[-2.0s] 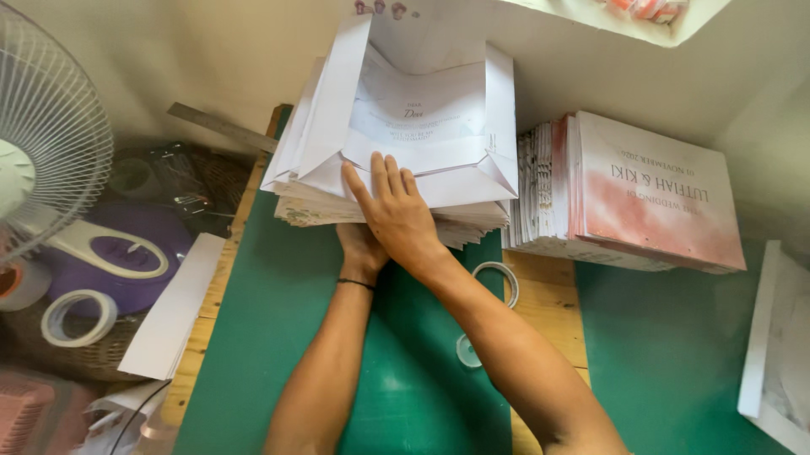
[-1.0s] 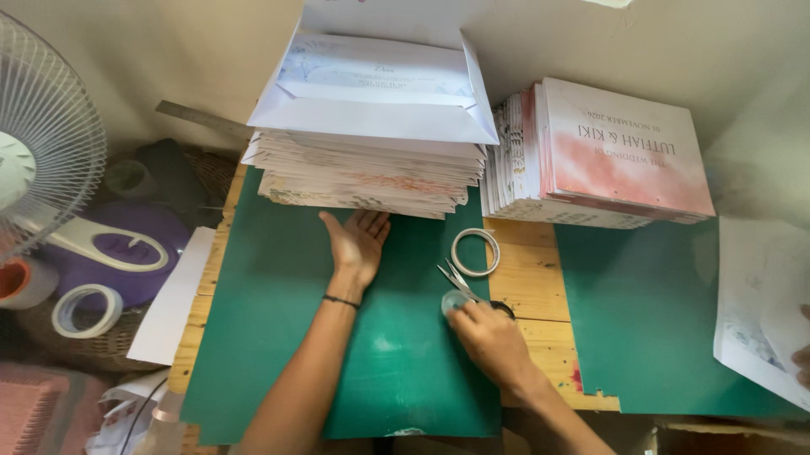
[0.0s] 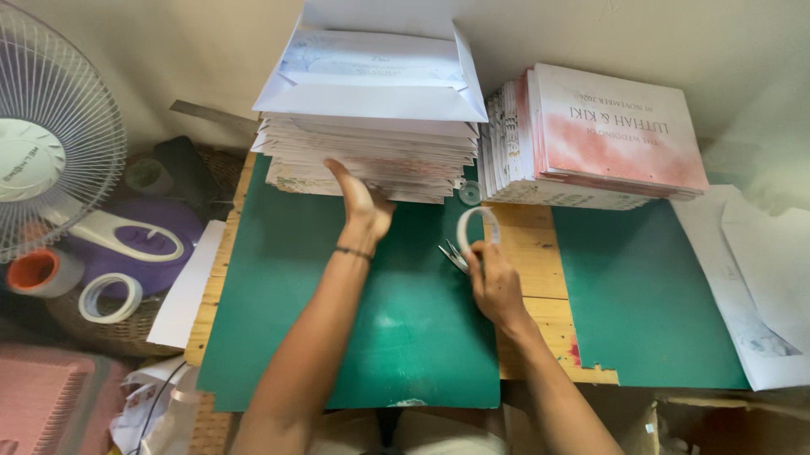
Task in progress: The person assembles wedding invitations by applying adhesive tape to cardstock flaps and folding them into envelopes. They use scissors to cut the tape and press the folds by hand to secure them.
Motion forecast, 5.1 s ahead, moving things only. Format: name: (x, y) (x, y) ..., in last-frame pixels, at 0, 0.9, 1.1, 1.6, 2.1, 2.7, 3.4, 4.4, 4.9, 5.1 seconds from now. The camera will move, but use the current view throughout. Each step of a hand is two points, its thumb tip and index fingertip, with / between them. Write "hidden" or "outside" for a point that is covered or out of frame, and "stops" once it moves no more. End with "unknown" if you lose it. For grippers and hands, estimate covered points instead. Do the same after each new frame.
white and blue printed cardstock envelope: (372, 68) (344, 135) (333, 254) (348, 329) (350, 332) (360, 367) (364, 374) (364, 374) (344, 372) (323, 363)
thin white tape roll: (478, 234) (524, 302) (550, 320) (455, 353) (462, 345) (442, 385) (457, 392) (478, 388) (422, 342) (389, 310)
black-handled scissors: (461, 263) (461, 263) (461, 263) (461, 263) (461, 263) (461, 263) (461, 263) (461, 263) (482, 271) (487, 287)
left hand: (326, 164)/(362, 158) (311, 216)/(329, 175) (309, 345)/(322, 304) (249, 387)/(238, 372) (297, 372)/(276, 342) (298, 415)/(296, 370) (288, 369)/(278, 352) (380, 346)/(395, 323) (402, 337)/(412, 322) (372, 307)/(384, 318)
right hand: (469, 255)/(471, 252) (517, 325)/(505, 318) (512, 326)/(495, 322) (441, 386)/(438, 368) (436, 371)/(428, 348) (471, 398)/(457, 407) (449, 375)/(446, 368) (460, 365)/(449, 345) (484, 286)/(500, 261) (504, 307)/(500, 283)

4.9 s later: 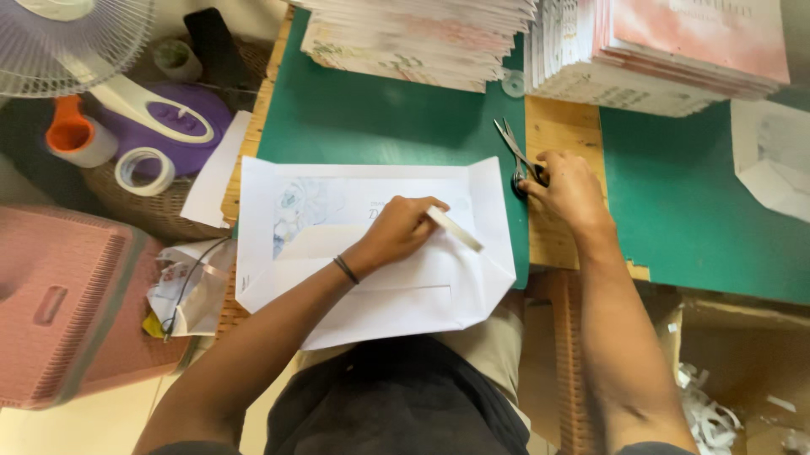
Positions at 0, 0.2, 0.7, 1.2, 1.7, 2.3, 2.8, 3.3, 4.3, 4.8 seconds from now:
white and blue printed cardstock envelope: (376, 248) (355, 240) (355, 250) (355, 250) (348, 246) (365, 164) stops
thin white tape roll: (454, 229) (422, 196) (423, 218) (419, 248) (425, 242) (468, 212) (461, 214) (442, 252) (487, 261) (457, 249)
black-handled scissors: (521, 162) (525, 179) (473, 281) (511, 189) (521, 189) (521, 189) (521, 189) (521, 189) (521, 189) (511, 186)
left hand: (434, 222)/(444, 210) (406, 190)/(416, 207) (408, 208)/(426, 194) (422, 225)/(428, 212) (415, 240)/(417, 197) (402, 250)/(392, 201) (411, 229)/(409, 203) (308, 232)/(302, 213) (313, 243)/(289, 187) (447, 232)/(439, 230)
right hand: (521, 181)/(540, 157) (539, 203)/(537, 181) (478, 311)/(489, 275) (517, 211)/(522, 191) (438, 266)/(438, 246) (477, 216)/(480, 212) (468, 213)/(468, 208) (447, 231)/(439, 225) (469, 246)/(454, 235) (515, 210)/(519, 193)

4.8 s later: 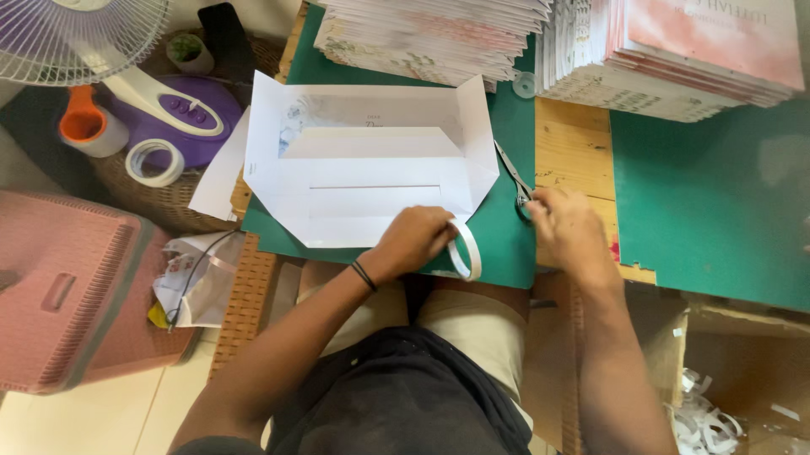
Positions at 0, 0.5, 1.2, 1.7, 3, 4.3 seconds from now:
white and blue printed cardstock envelope: (371, 162) (371, 162) (371, 162) (371, 162) (372, 203) (375, 197)
thin white tape roll: (463, 249) (466, 211) (460, 212) (469, 289) (502, 155) (502, 155)
black-handled scissors: (520, 187) (558, 191) (501, 224) (536, 201) (488, 199) (488, 199)
left hand: (454, 233)/(447, 230) (462, 199)/(444, 234) (457, 198)/(450, 224) (463, 265)/(458, 255) (353, 233)/(321, 190) (352, 232)/(323, 191)
right hand: (522, 212)/(528, 196) (566, 210)/(568, 177) (538, 219)/(514, 207) (524, 215)/(532, 209) (343, 169)/(343, 160) (342, 168)/(348, 168)

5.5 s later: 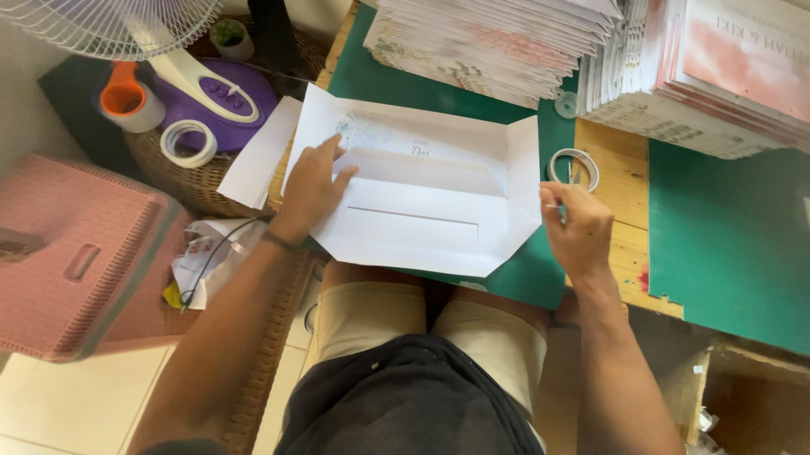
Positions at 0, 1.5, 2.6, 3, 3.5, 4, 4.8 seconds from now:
white and blue printed cardstock envelope: (415, 183) (414, 170) (416, 170) (418, 162) (412, 163) (425, 172) (429, 168)
left hand: (356, 169)/(342, 136) (368, 160)/(359, 113) (369, 160)/(357, 120) (369, 162)/(359, 122) (369, 161)/(357, 121) (358, 141)/(330, 104) (257, 206)/(228, 187)
right hand: (544, 192)/(546, 185) (341, 252)/(341, 242) (345, 244)/(349, 239) (443, 238)/(449, 236) (730, 334)/(732, 345) (523, 232)/(519, 229) (513, 213)/(508, 216)

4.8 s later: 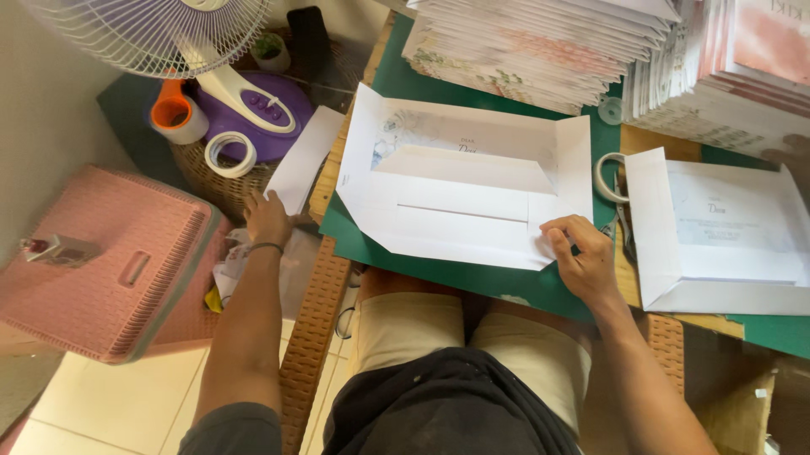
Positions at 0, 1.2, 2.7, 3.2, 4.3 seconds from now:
white rectangular card strip: (304, 159) (326, 136) (458, 208) (459, 206) (458, 214)
left hand: (295, 216)/(270, 197) (256, 135)/(241, 144) (372, 214)/(378, 195) (371, 212)/(376, 193) (462, 248)/(438, 213)
right hand: (552, 227)/(546, 230) (545, 234)/(541, 234) (537, 236)/(547, 218) (540, 236)/(548, 222) (553, 230)/(549, 219)

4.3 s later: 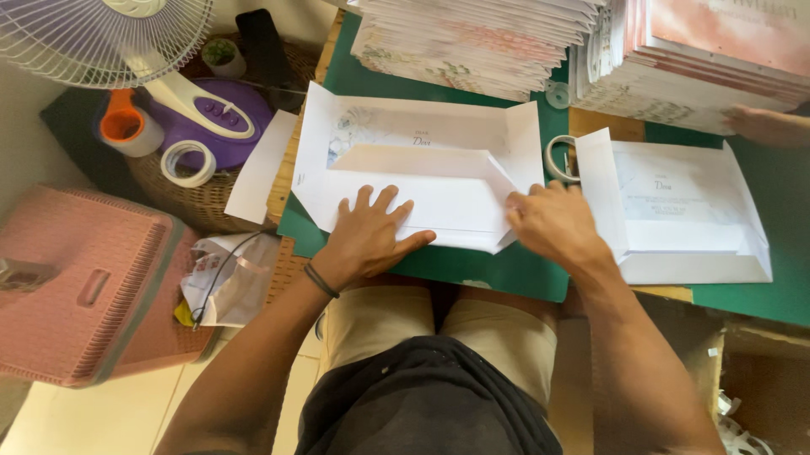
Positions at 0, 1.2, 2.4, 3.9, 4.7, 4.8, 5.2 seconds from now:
white and blue printed cardstock envelope: (418, 171) (421, 167) (424, 168) (580, 195) (744, 255) (744, 255) hidden
white and blue printed cardstock envelope: (671, 209) (671, 209) (671, 209) (428, 287) (424, 202) (418, 200) (417, 197)
left hand: (430, 237)/(406, 205) (326, 190)/(350, 163) (417, 210)/(398, 150) (418, 230)/(393, 164) (405, 285)/(411, 202) (389, 274)/(406, 199) (352, 230)/(348, 209)
right hand: (518, 214)/(514, 204) (365, 220)/(390, 217) (477, 172)/(470, 171) (519, 278)/(490, 295) (647, 241)/(608, 238) (602, 240)/(566, 242) (489, 248)/(482, 230)

